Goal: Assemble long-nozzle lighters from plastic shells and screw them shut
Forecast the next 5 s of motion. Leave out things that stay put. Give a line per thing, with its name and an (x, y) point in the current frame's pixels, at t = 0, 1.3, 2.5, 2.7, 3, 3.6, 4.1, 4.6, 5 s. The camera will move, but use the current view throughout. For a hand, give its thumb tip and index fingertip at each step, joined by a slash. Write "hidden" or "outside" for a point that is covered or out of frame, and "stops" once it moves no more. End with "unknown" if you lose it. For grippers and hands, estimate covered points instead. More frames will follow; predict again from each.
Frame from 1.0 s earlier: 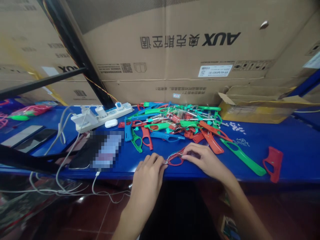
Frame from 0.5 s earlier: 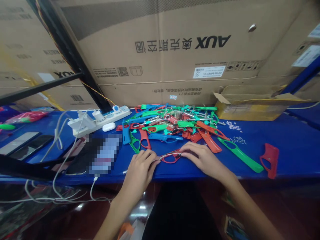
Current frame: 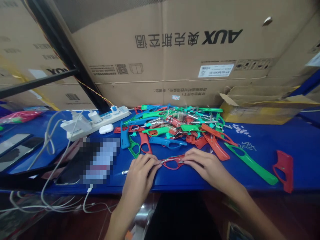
left hand: (159, 164)/(161, 166) (159, 164)/(161, 164) (173, 167)/(172, 160) (169, 163)/(170, 163) (168, 163)/(169, 160) (165, 164)/(168, 163) (163, 164)/(169, 164) (163, 164)/(171, 154) (164, 164)/(171, 157)
right hand: (186, 161)/(181, 162) (185, 170)/(182, 158) (182, 159)/(182, 162) (177, 162)/(179, 162) (175, 163)/(177, 161) (176, 160)/(174, 163) (174, 160)/(173, 164) (168, 158)/(163, 161) (168, 160)/(167, 164)

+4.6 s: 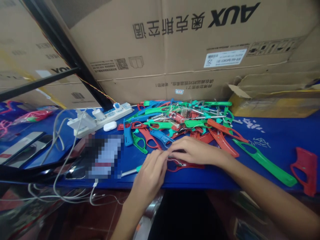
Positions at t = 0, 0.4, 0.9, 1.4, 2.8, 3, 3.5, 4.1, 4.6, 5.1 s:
red lighter shell with metal nozzle: (178, 163) (180, 164) (182, 161) (183, 161) (197, 165) stops
blue lighter shell half: (162, 137) (162, 137) (162, 137) (162, 137) (161, 142) (163, 145) stops
left hand: (166, 161)/(173, 151) (167, 162)/(174, 154) (162, 156)/(161, 148) (162, 158)/(166, 157) (179, 163)/(181, 163) (178, 164)/(181, 163) (180, 166)/(183, 163) (180, 165)/(183, 163) (181, 166)/(185, 165) (183, 167)/(180, 166)
right hand: (170, 155)/(165, 158) (171, 158)/(170, 162) (174, 150)/(173, 154) (174, 149)/(173, 152) (177, 151)/(177, 152) (217, 152)/(210, 150) (217, 168)/(215, 158) (216, 166)/(209, 164) (217, 164)/(210, 163) (220, 165)/(209, 163)

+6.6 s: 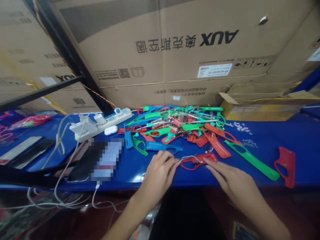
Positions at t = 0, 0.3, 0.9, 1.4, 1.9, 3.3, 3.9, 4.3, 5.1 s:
red lighter shell with metal nozzle: (194, 161) (193, 161) (192, 162) (181, 162) (181, 163) (184, 167) stops
left hand: (179, 163)/(181, 162) (175, 164)/(182, 163) (172, 162)/(177, 162) (166, 167)/(171, 156) (175, 161)/(178, 160) (181, 161)/(177, 165) (181, 162)/(177, 167) (180, 161)/(177, 166) (172, 171)/(179, 165)
right hand: (214, 167)/(204, 161) (211, 166)/(203, 160) (209, 170)/(203, 162) (192, 164)/(187, 159) (189, 166)/(185, 162) (187, 168)/(187, 167) stops

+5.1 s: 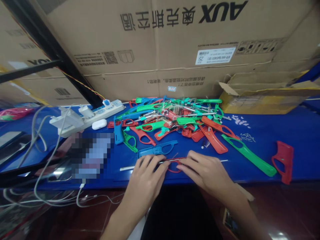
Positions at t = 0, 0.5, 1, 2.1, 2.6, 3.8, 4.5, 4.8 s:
left hand: (164, 169)/(172, 163) (165, 169)/(171, 161) (166, 167)/(172, 160) (160, 162)/(162, 163) (160, 162)/(164, 163) (157, 165)/(169, 156) (159, 164)/(169, 156) (162, 163)/(171, 155)
right hand: (182, 166)/(180, 164) (181, 167)/(180, 164) (181, 167)/(180, 163) (181, 166)/(179, 163) (177, 154)/(177, 156) (183, 164)/(180, 155) (179, 165)/(179, 155) (179, 168)/(180, 157)

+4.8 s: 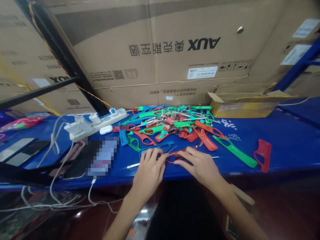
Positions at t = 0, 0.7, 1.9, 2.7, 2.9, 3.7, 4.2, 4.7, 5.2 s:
red lighter shell with metal nozzle: (174, 157) (179, 156) (179, 156) (179, 156) (180, 156) (181, 156) (182, 159) stops
small green trigger piece: hidden hidden (167, 162) (173, 158) (175, 160) (175, 158) (177, 161) stops
left hand: (163, 161)/(170, 154) (151, 154)/(152, 145) (168, 164)/(166, 166) (168, 156)/(171, 157) (170, 158)/(172, 160) (170, 156)/(169, 159) (175, 161)/(171, 160) (177, 161)/(172, 162) (175, 159)/(173, 162)
right hand: (177, 163)/(178, 156) (164, 197)/(158, 197) (195, 171)/(190, 160) (187, 167)/(183, 155) (187, 166)/(184, 157) (188, 163)/(184, 159) (192, 160)/(186, 163) stops

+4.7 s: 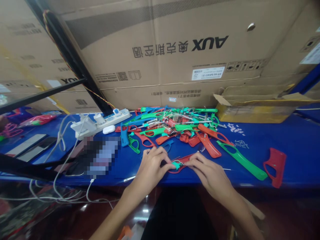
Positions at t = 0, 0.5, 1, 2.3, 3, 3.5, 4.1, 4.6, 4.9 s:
red lighter shell with metal nozzle: (181, 163) (182, 163) (181, 163) (174, 162) stops
left hand: (176, 165)/(170, 166) (174, 163)/(171, 166) (172, 164)/(172, 164) (162, 161)/(169, 157) (162, 162)/(169, 160) stops
right hand: (192, 166)/(185, 168) (192, 166)/(185, 167) (192, 165)/(185, 167) (178, 162)/(176, 158) (178, 163)/(176, 159) stops

